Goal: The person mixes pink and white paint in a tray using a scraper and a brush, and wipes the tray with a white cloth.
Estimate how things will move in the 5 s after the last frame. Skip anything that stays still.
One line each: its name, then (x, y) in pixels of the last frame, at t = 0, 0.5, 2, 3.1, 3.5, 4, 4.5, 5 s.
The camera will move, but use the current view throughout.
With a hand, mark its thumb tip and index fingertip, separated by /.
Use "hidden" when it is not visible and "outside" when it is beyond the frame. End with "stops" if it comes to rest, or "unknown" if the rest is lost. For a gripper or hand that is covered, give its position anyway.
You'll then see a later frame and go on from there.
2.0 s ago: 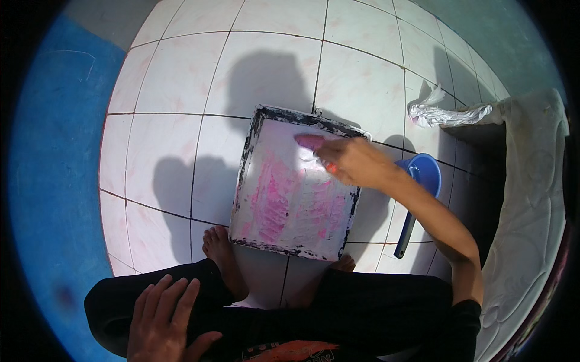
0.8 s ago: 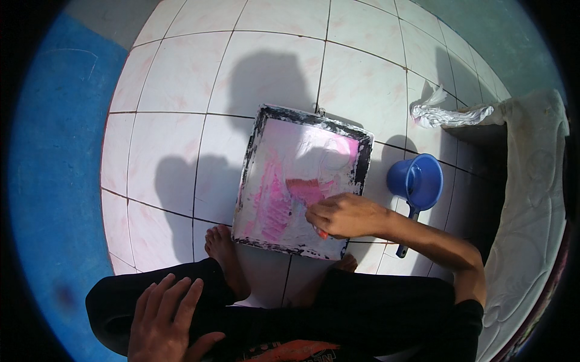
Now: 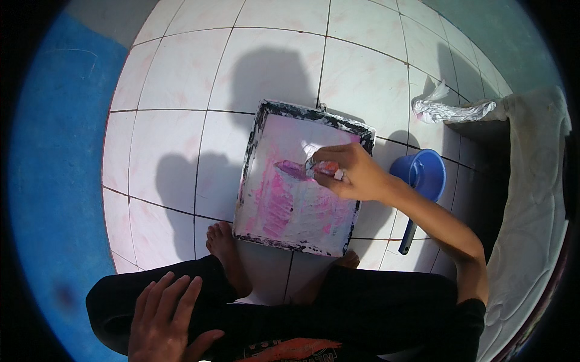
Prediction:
pink-stained paintbrush with orange handle: (306, 169) (318, 147) (328, 164) (351, 148) (298, 157) (324, 151) (314, 141) (335, 148)
left hand: (211, 331)/(196, 281) (212, 331)/(198, 282) (212, 330)/(197, 280) (269, 254)/(258, 197) (265, 259)/(253, 202) (258, 256)/(247, 199) (327, 314)/(336, 276) (358, 273)/(358, 269)
right hand: (322, 175)/(321, 170) (327, 144)/(329, 141) (339, 163)/(333, 164) (351, 154)/(354, 154) (292, 167)/(298, 159) (329, 153)/(329, 159) (313, 148)/(316, 147) (340, 149)/(340, 153)

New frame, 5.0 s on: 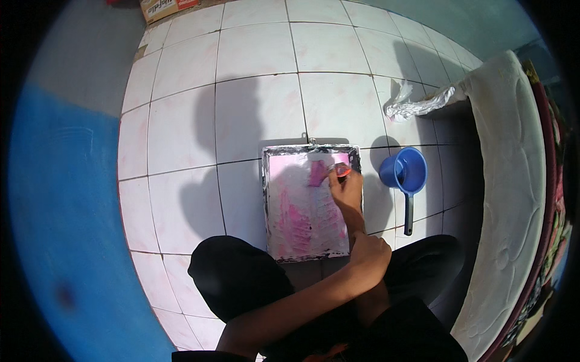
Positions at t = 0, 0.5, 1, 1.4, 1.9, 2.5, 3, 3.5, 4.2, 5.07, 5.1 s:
pink-stained paintbrush with orange handle: (328, 172) (312, 169) (324, 168) (337, 165) (322, 169) (344, 176) (304, 170) (283, 167) (291, 166) stops
blue plastic water dipper: (405, 171) (405, 171) (405, 171) (405, 171) (405, 171) (405, 171) (405, 171) (392, 167) (366, 158) (400, 172) (401, 173)
left hand: (373, 260)/(373, 257) (366, 266)/(360, 260) (373, 269)/(368, 261) (380, 268)/(374, 259) (382, 267)/(377, 258) (329, 191)/(333, 165) (313, 170)/(303, 165) (290, 167)/(282, 167) (295, 164)/(289, 163) stops
right hand: (332, 172)/(333, 175) (309, 175)/(312, 172) (328, 168)/(330, 171) (333, 168)/(335, 167) (328, 167)/(328, 171) (338, 180)/(338, 170) (425, 194)/(432, 197) (389, 190)/(391, 198) (370, 186)/(372, 185) (397, 189)/(390, 198) (397, 190)/(391, 199)

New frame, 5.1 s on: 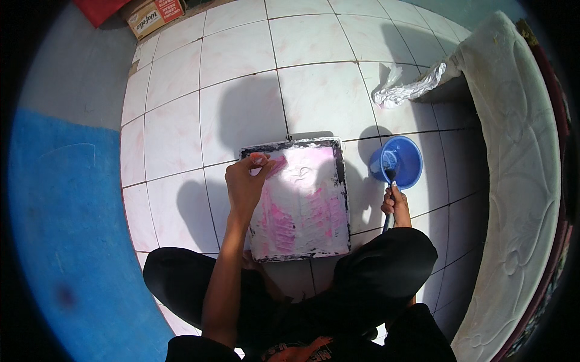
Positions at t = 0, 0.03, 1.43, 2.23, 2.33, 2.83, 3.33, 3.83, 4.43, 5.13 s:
pink-stained paintbrush with orange handle: (268, 164) (268, 164) (321, 168) (302, 171) (298, 169) (299, 171) (297, 162) (300, 170) (297, 167) (294, 176)
blue plastic water dipper: (398, 163) (399, 164) (385, 164) stops
left hand: (273, 162)/(266, 160) (273, 162)/(265, 160) (344, 272)/(340, 263) (343, 261)/(339, 247) (342, 264)/(338, 249) (348, 258)/(338, 244) (350, 255)/(339, 244) (347, 258)/(338, 241) stops
right hand: (394, 182)/(388, 193) (395, 183)/(388, 193) (337, 171)/(338, 167) (318, 177)/(318, 174) (314, 171)/(314, 168) (319, 169)/(311, 166) (313, 163)/(309, 159) (319, 167)/(314, 164) (319, 165)/(310, 160) (313, 170)/(307, 169)

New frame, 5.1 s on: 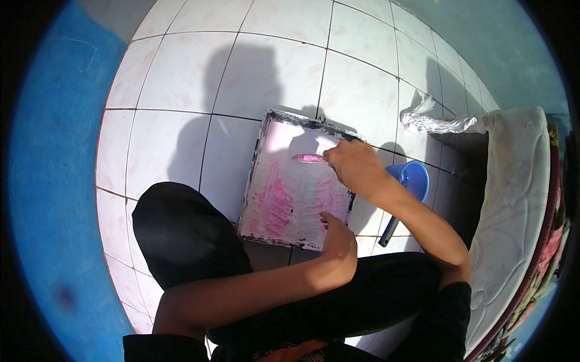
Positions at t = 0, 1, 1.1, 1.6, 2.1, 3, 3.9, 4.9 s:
pink-stained paintbrush with orange handle: (318, 158) (337, 156) (341, 153) (319, 140) (313, 145) (329, 152) (315, 154) (307, 151)
left hand: (345, 256)/(332, 236) (341, 255)/(333, 237) (339, 254)/(333, 234) (351, 251)/(331, 230) (331, 250)/(331, 228) (332, 253)/(334, 231) (332, 252)/(332, 232) (344, 253)/(330, 231)
right hand: (341, 160)/(333, 156) (356, 164)/(354, 157) (353, 165)/(355, 160) (337, 148)/(338, 144) (333, 154)/(325, 148) (340, 158)/(346, 156) (334, 161)/(328, 158) (322, 159)/(324, 153)

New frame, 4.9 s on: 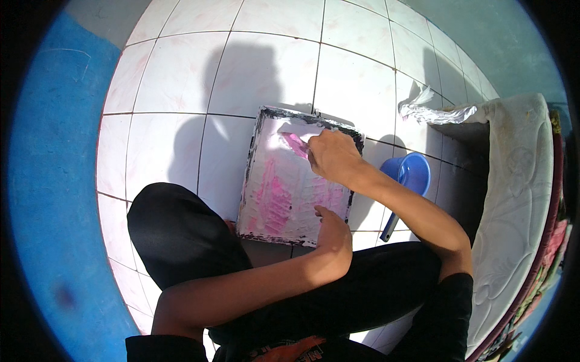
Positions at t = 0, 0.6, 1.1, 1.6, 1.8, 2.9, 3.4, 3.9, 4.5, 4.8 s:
pink-stained paintbrush with orange handle: (301, 147) (286, 134) (335, 147) (294, 134) (286, 130) (311, 137) (316, 167) (311, 185) (334, 179) (332, 180)
left hand: (344, 249)/(329, 227) (344, 246)/(327, 227) (340, 249)/(331, 229) (344, 246)/(328, 226) (346, 244)/(329, 224) (346, 247)/(328, 226) (340, 249)/(333, 233) (337, 260)/(338, 239) (332, 263)/(332, 241) (333, 261)/(332, 241)
right hand: (317, 154)/(318, 148) (310, 143)/(297, 134) (359, 153)/(354, 147) (314, 133)/(314, 136) (306, 131)/(305, 133) (325, 137)/(333, 133) (343, 192)/(331, 168) (329, 218)/(317, 186) (352, 182)/(344, 175) (344, 184)/(351, 180)

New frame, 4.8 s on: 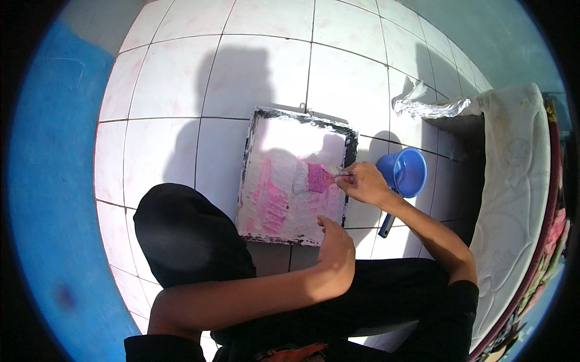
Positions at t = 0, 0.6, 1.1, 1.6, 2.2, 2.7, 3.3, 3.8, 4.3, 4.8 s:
pink-stained paintbrush with orange handle: (328, 178) (341, 183) (349, 189) stops
twisted white plastic bag: (429, 109) (429, 109) (429, 109) (438, 109) (345, 17) (258, 168) (265, 181) (267, 185) (268, 183) (267, 189)
left hand: (332, 259)/(331, 240) (317, 266)/(317, 250) (330, 254)/(324, 239) (310, 250)/(302, 226) (336, 78)/outside (244, 212)/(211, 115) (250, 214)/(212, 140) (250, 223)/(222, 170) (248, 221)/(221, 204) (245, 218)/(217, 204)
right hand: (340, 182)/(347, 178) (355, 192)/(353, 197) (413, 113)/(413, 116) (428, 107)/(438, 111) (313, 32)/(299, 28) (233, 175)/(229, 153) (233, 174)/(225, 169) (249, 170)/(238, 169) (251, 166)/(245, 158) (266, 155)/(260, 176)

